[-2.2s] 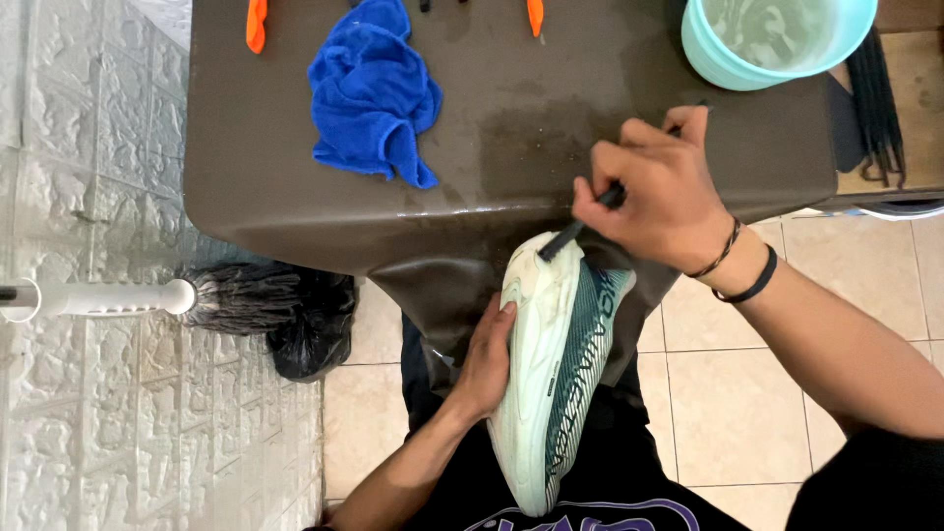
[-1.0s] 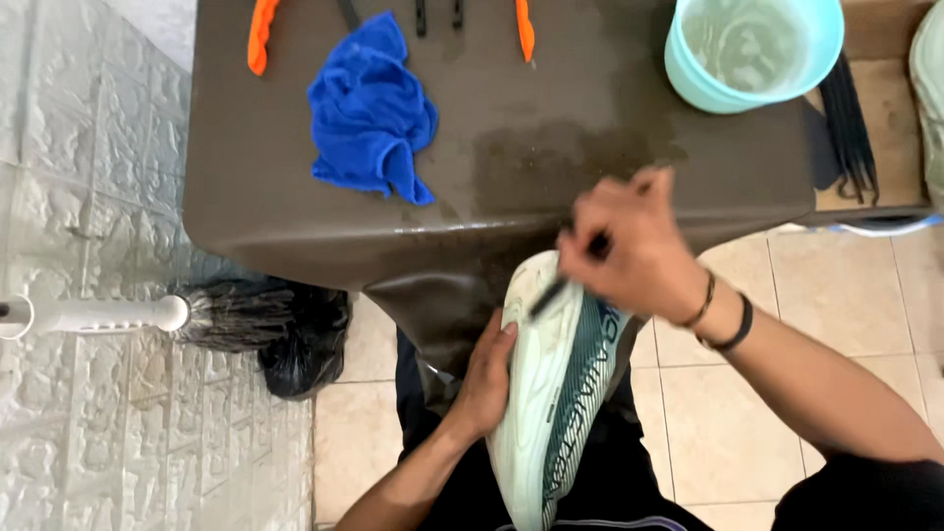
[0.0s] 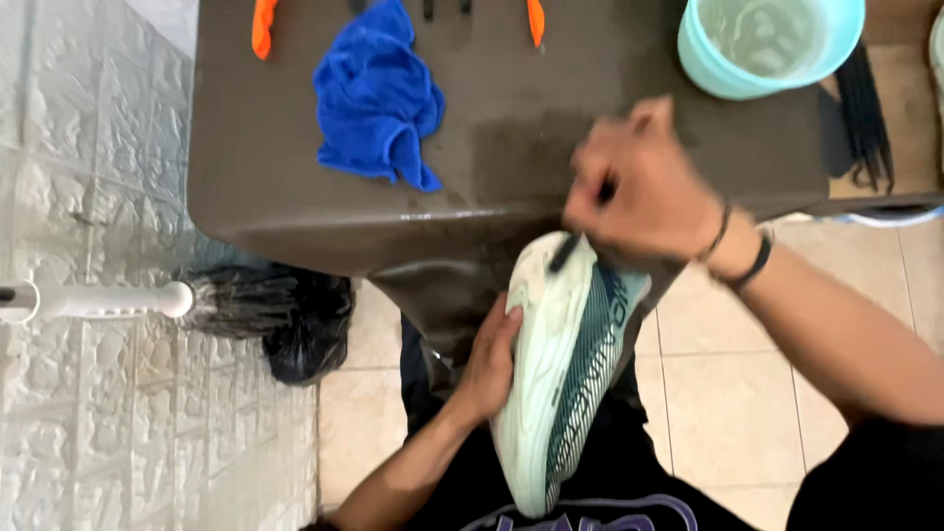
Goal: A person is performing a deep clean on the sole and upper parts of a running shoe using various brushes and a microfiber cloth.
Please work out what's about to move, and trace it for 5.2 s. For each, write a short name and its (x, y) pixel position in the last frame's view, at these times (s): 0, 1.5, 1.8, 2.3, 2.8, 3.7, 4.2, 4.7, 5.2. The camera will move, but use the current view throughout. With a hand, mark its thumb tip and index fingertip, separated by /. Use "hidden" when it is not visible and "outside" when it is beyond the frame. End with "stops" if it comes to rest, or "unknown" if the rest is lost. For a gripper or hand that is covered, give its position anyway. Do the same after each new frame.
mint and dark green running shoe: (558, 366) (553, 345) (557, 353) (550, 369) (548, 372) (551, 370) (549, 367) (552, 365) (556, 354)
small black brush: (606, 192) hidden outside (658, 229) (594, 272) (612, 225) (622, 240) (634, 227) (650, 224)
left hand: (514, 307)/(522, 284) (502, 291)/(533, 279) (509, 296)/(541, 280) (498, 303)/(535, 304) (510, 288)/(520, 280) (510, 297)/(531, 284) (508, 296)/(527, 283) (512, 289)/(526, 277) (510, 273)/(530, 264)
right hand: (580, 191)/(598, 203) outside outside (607, 218)/(643, 234) (552, 258)/(591, 284) (570, 206)/(611, 236) (580, 228)/(618, 246) (599, 209)/(636, 232) (602, 206)/(643, 222)

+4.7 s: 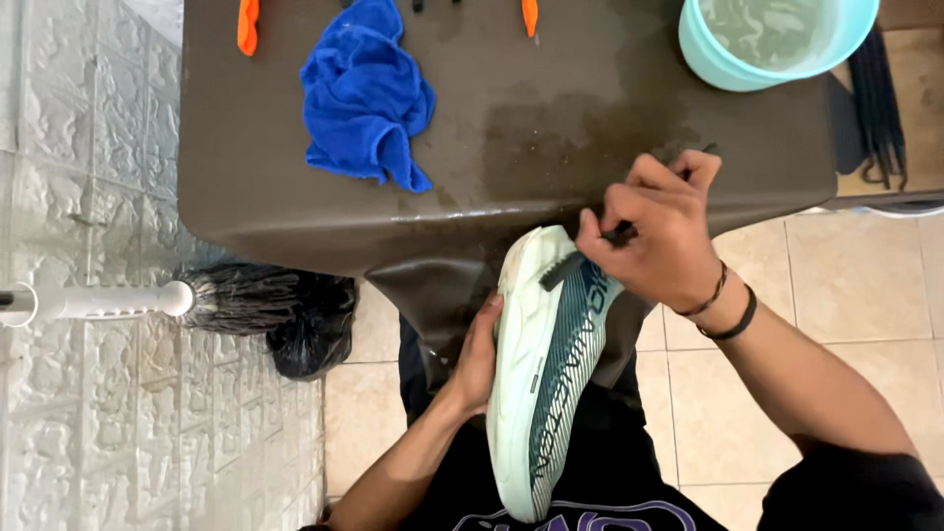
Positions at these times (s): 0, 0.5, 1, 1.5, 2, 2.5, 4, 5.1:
mint and dark green running shoe: (543, 366) (546, 355) (552, 363) (550, 364) (533, 361) (523, 358) (514, 366) (520, 378)
small black brush: (622, 229) (638, 226) (657, 214) (642, 221) (587, 237) (382, 96) (520, 423) (515, 335)
blue microfiber cloth: (366, 97) (366, 97) (366, 97) (366, 97) (366, 97) (354, 90) (540, 308) (522, 272)
left hand: (501, 290)/(519, 276) (498, 275)/(522, 264) (507, 285)/(527, 262) (506, 291)/(527, 262) (492, 281)/(520, 272) (471, 296)/(507, 291) (490, 293)/(512, 311) (479, 306)/(513, 302)
right hand: (587, 210)/(625, 234) (589, 209)/(630, 225) (611, 186)/(657, 222) (597, 200)/(635, 224) (541, 227)/(579, 239) (382, 121)/(366, 92) (517, 421)/(480, 398) (532, 323)/(493, 312)

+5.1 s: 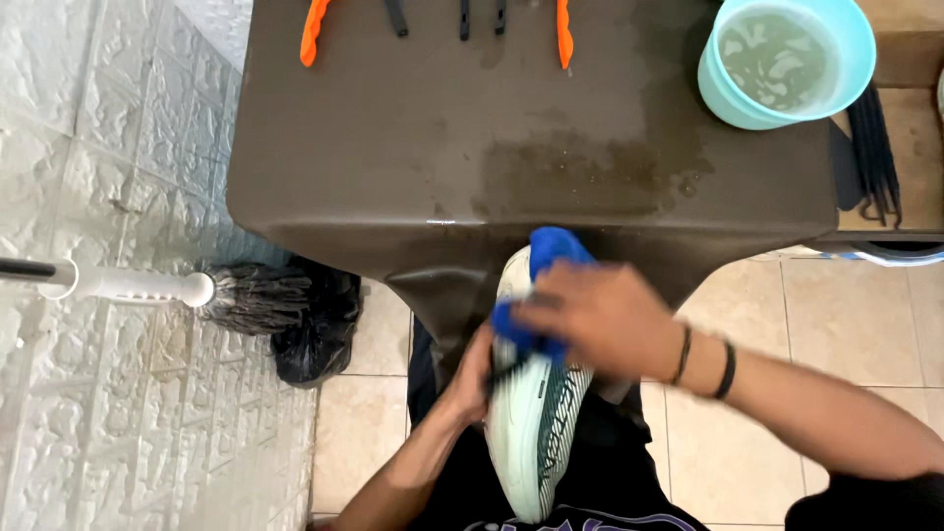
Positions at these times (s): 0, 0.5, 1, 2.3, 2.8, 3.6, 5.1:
mint and dark green running shoe: (534, 391) (551, 369) (561, 363) (560, 376) (547, 382) (541, 381) (558, 384)
small black brush: (538, 342) hidden hidden (657, 235) (600, 288) (597, 304) (597, 220)
blue microfiber cloth: (543, 288) (496, 207) (439, 109) stops
left hand: (499, 319)/(530, 317) (501, 318)/(542, 322) (512, 315)/(553, 319) (518, 307)/(551, 310) (511, 308)/(522, 301) (505, 303)/(517, 303) (521, 311)/(527, 300)

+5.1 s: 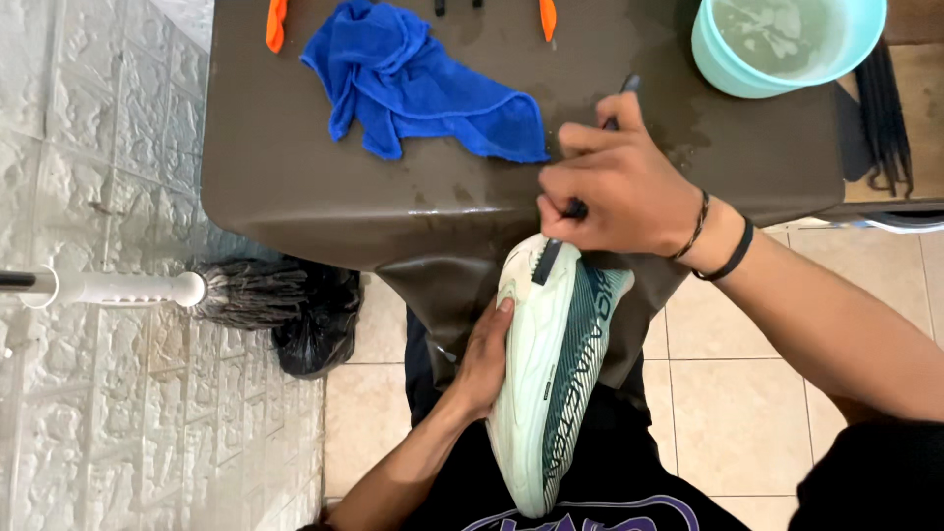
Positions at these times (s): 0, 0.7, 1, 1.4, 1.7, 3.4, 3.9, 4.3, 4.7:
mint and dark green running shoe: (549, 369) (546, 369) (551, 369) (548, 369) (549, 366) (562, 345) (562, 384) (553, 382) (554, 364)
small black brush: (581, 199) (570, 266) (602, 229) (600, 243) (594, 237) hidden (810, 109) (608, 270) (615, 250)
left hand: (508, 296)/(516, 283) (508, 296)/(519, 281) (508, 295)/(521, 275) (503, 294)/(522, 275) (506, 302)/(529, 280) (522, 331)/(550, 291) (523, 347)/(546, 298) (525, 326)/(542, 282) (520, 312)/(541, 278)
right hand: (527, 242)/(552, 233) (537, 260)/(561, 257) (562, 213)/(599, 228) (567, 211)/(596, 225) (563, 217)/(597, 233) outside (776, 120)/(769, 113) (567, 262)/(608, 281) (578, 239)/(611, 247)

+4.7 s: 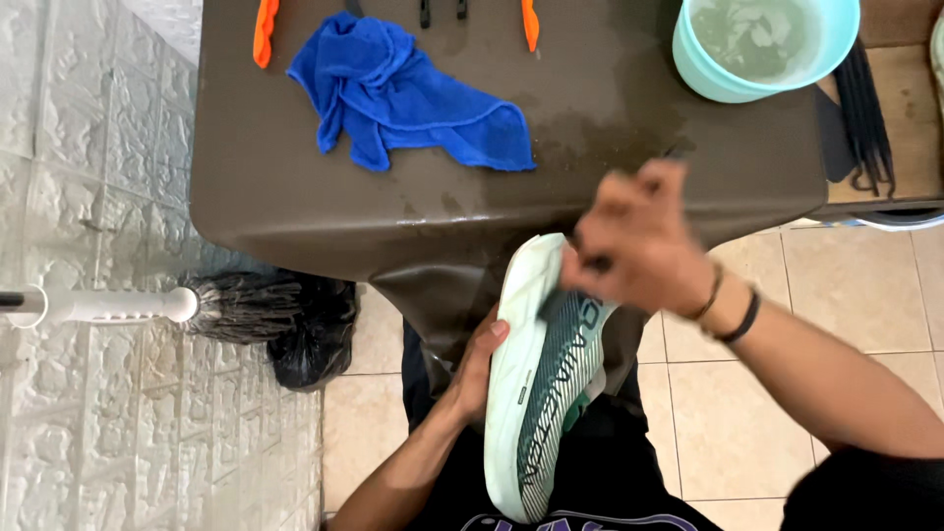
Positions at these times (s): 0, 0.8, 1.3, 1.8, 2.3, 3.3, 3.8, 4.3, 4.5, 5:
mint and dark green running shoe: (543, 372) (532, 373) (535, 369) (528, 368) (540, 366) (516, 359) (522, 374) (523, 387) (524, 378) (525, 393)
small black brush: (600, 257) (567, 305) (589, 260) (558, 334) (629, 150) (589, 111) (571, 93) stops
blue microfiber cloth: (398, 99) (398, 99) (398, 99) (398, 99) (398, 99) (525, 94) (532, 331) (546, 327) (536, 292) (546, 308)
left hand: (507, 320)/(528, 286) (496, 319)/(519, 300) (503, 313)/(524, 286) (502, 311)/(527, 303) (502, 314)/(524, 294) (463, 322)/(489, 280) (483, 322)/(490, 290) (466, 322)/(510, 304) (464, 313)/(509, 280) (443, 308)/(477, 283)
right hand: (560, 247)/(593, 254) (535, 338)/(539, 322) (544, 252)/(584, 268) (512, 365)/(526, 360) (618, 139)/(613, 146) (660, 71)/(657, 28) (491, 363)/(478, 354) (514, 390)/(482, 394) (532, 315)/(507, 296) (510, 270)/(481, 275)

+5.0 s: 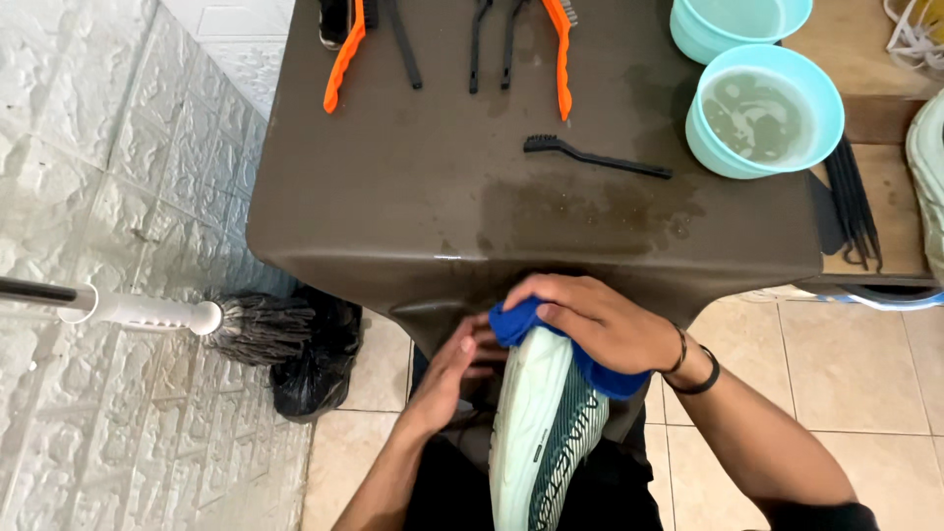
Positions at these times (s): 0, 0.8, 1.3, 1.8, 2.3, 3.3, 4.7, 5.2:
mint and dark green running shoe: (544, 420) (542, 420) (565, 422) (662, 352) (644, 338) (656, 324) (657, 319) (515, 333)
blue microfiber cloth: (568, 342) (563, 311) (583, 348) (509, 373) (557, 325) (520, 313) (356, 215) (340, 209)
left hand: (467, 338)/(496, 319) (508, 314)/(506, 279) (555, 404)/(512, 364) (481, 360)/(492, 352) (602, 367)/(572, 289) (586, 299)/(592, 278) (357, 171)/(351, 126) (464, 345)/(500, 298)
right hand: (537, 305)/(508, 309) (563, 417)/(558, 371) (582, 402)/(598, 352) (664, 366)/(674, 326) (626, 370)/(678, 330) (623, 351)/(694, 315) (667, 330)/(684, 273) (563, 303)/(556, 253)

